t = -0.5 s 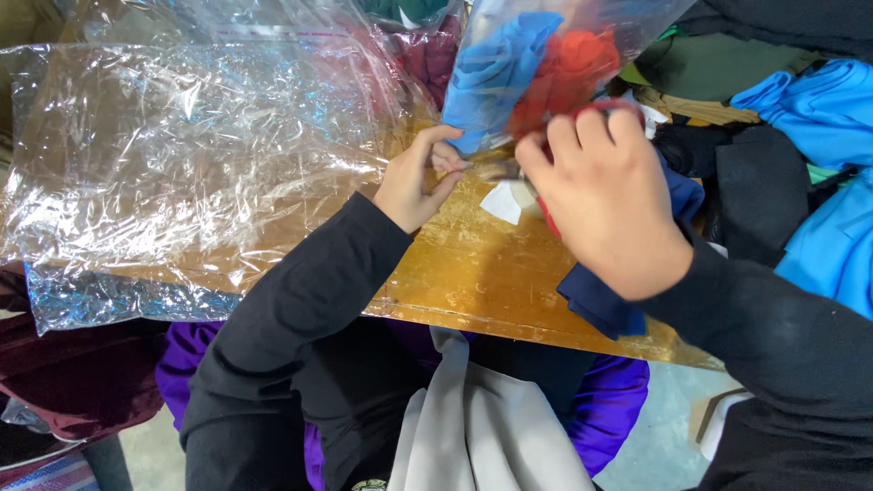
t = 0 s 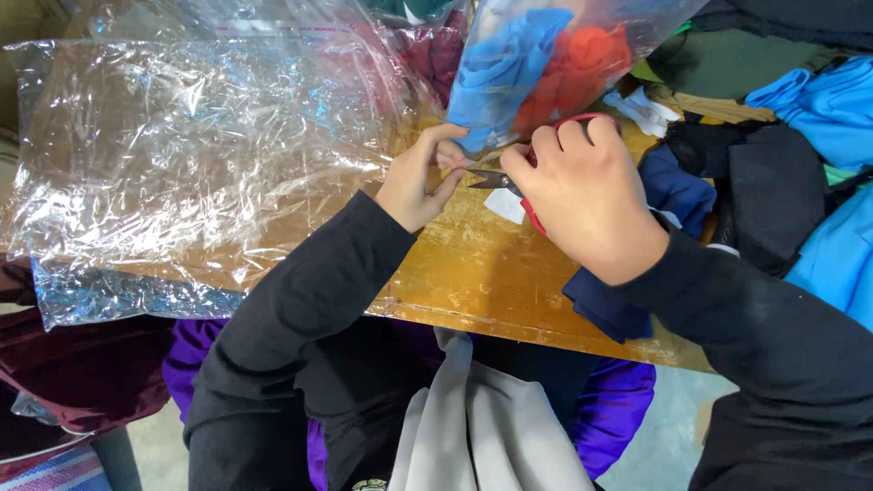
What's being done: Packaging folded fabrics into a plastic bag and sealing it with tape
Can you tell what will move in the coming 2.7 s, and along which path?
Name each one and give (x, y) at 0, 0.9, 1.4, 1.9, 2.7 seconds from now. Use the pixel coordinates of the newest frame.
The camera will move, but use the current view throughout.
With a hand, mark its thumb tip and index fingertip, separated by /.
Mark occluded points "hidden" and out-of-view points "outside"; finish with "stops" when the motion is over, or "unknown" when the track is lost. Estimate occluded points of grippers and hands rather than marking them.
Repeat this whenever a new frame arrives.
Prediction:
red-handled scissors: (522, 185) (488, 172) (497, 204) (505, 234) (513, 263)
strip of clear tape: (477, 161) (471, 163) (467, 166) (457, 161) (493, 179)
left hand: (459, 171)/(462, 136) (459, 172)/(465, 140) (459, 170)/(468, 135) (456, 166)/(437, 110) (480, 190)/(479, 178)
right hand: (545, 161)/(531, 164) (525, 152)/(512, 150) (510, 167)/(507, 165) (522, 238)/(513, 203) (496, 221)/(502, 189)

